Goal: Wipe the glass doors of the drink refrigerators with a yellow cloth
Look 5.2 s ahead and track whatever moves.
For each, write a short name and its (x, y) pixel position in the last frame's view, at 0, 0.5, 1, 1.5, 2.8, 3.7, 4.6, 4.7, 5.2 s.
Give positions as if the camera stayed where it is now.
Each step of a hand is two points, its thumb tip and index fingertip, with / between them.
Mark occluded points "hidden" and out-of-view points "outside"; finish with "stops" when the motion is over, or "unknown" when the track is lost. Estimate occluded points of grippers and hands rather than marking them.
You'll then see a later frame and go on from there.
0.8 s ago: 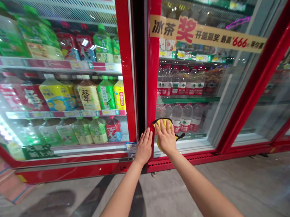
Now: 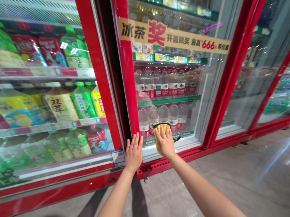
yellow cloth with black trim: (163, 138) (175, 131) (186, 124) (189, 123) (201, 119) (206, 109) (201, 109) (195, 107) (189, 119)
left hand: (139, 148)/(143, 137) (148, 148)/(154, 136) (176, 148)/(185, 137) (183, 125)/(196, 119) (204, 121)/(208, 118) (206, 111)/(213, 109) (200, 113)/(209, 110) (197, 112)/(205, 107) (187, 120)/(195, 115)
right hand: (161, 137)/(157, 126) (173, 131)/(170, 120) (185, 119)/(185, 111) (214, 115)/(199, 115) (230, 120)/(220, 118) (214, 124)/(216, 112) (216, 122)/(216, 110) (215, 122)/(216, 110) (203, 116)/(209, 104)

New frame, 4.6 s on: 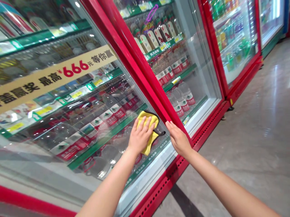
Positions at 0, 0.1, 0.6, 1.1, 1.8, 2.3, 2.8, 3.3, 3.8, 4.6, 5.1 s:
yellow cloth with black trim: (148, 131) (138, 135) (138, 154) (124, 164) (102, 189) outside (64, 216) outside (60, 205) (91, 170) (94, 156)
left hand: (150, 135)/(155, 127) (145, 137)/(148, 127) (139, 154)/(143, 145) (123, 170)/(128, 160) (108, 183)/(97, 177) (75, 207)/(55, 203) (74, 210)/(51, 210) (72, 211)/(45, 214) (69, 199)/(55, 192) (99, 169)/(91, 157) (104, 155)/(95, 143)
right hand: (172, 134)/(164, 122) (171, 135)/(163, 123) (151, 141)/(144, 128) (141, 145)/(132, 133) (106, 173)/(92, 163) (95, 192)/(75, 189) (100, 190)/(80, 189) (95, 194)/(80, 190) (98, 192)/(79, 190) (128, 158)/(114, 152) (141, 147)/(130, 138)

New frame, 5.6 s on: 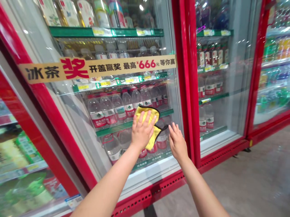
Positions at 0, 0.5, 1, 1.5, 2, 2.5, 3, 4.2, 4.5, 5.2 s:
yellow cloth with black trim: (148, 125) (162, 126) (171, 124) (174, 117) (166, 112) (153, 121) (134, 137) (86, 150) (72, 150) (79, 166)
left hand: (152, 131)/(156, 120) (165, 130)/(173, 124) (177, 126)/(183, 120) (176, 116)/(183, 110) (169, 117)/(177, 108) (156, 125)/(164, 117) (138, 137)/(145, 129) (90, 151)/(95, 137) (80, 151)/(74, 138) (85, 159)/(82, 145)
right hand: (171, 135)/(167, 125) (179, 130)/(178, 121) (185, 127)/(185, 117) (188, 125)/(189, 114) (185, 124)/(185, 114) (177, 126)/(176, 116) (159, 133)/(156, 123) (132, 151)/(128, 141) (130, 153)/(125, 142) (124, 158)/(117, 147)

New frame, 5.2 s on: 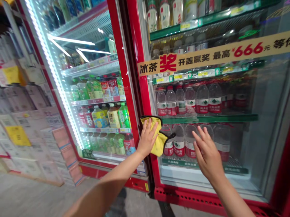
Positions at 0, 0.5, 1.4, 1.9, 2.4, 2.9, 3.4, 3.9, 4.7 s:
yellow cloth with black trim: (154, 135) (160, 119) (159, 105) (165, 108) (177, 122) (199, 122) (235, 112) (254, 103) (276, 116)
left hand: (156, 132)/(158, 121) (156, 122)/(156, 109) (137, 122)/(139, 112) (147, 125)/(144, 110) (159, 123)/(152, 107) (165, 124)/(166, 108) (187, 125)/(188, 95) (196, 121)/(197, 92) (201, 118)/(221, 90)
right hand: (194, 144)/(189, 131) (165, 138)/(161, 123) (152, 116)/(144, 112) (159, 117)/(149, 110) (168, 126)/(159, 118) (190, 127)/(178, 119) (223, 119)/(212, 108) (242, 110)/(227, 99) (268, 114)/(264, 93)

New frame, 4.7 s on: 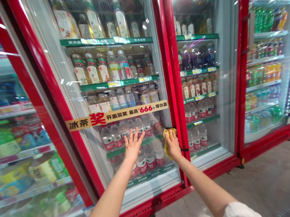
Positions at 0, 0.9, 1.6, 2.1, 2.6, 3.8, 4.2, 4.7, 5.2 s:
yellow cloth with black trim: (170, 142) (166, 132) (162, 127) (154, 125) (153, 126) (127, 133) (123, 135) (108, 136) (95, 138)
left hand: (138, 152)/(144, 133) (139, 152)/(145, 133) (131, 155)/(136, 137) (110, 162)/(111, 142) (111, 162)/(111, 142) (103, 171)/(104, 152) (103, 170)/(104, 153) (104, 171)/(104, 157) (96, 173)/(100, 161)
right hand: (169, 140)/(165, 129) (162, 131)/(158, 122) (155, 125)/(153, 116) (148, 125)/(144, 115) (146, 126)/(142, 118) (122, 138)/(113, 132) (117, 141)/(107, 137) (101, 143)/(91, 141) (89, 148)/(76, 149)

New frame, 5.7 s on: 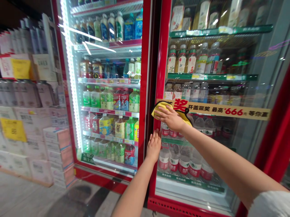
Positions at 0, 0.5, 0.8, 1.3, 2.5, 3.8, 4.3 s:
yellow cloth with black trim: (170, 115) (169, 100) (170, 120) (191, 127) (179, 112) (218, 122) (239, 130)
left hand: (156, 143)/(161, 134) (157, 143)/(161, 133) (156, 143)/(160, 133) (158, 144)/(161, 130) (155, 124)/(159, 110) (187, 130)/(191, 113) (204, 133)/(214, 113)
right hand: (162, 121)/(154, 119) (161, 105)/(154, 100) (162, 124)/(153, 121) (182, 129)/(174, 120) (171, 117)/(162, 110) (205, 123)/(205, 111) (226, 126)/(223, 114)

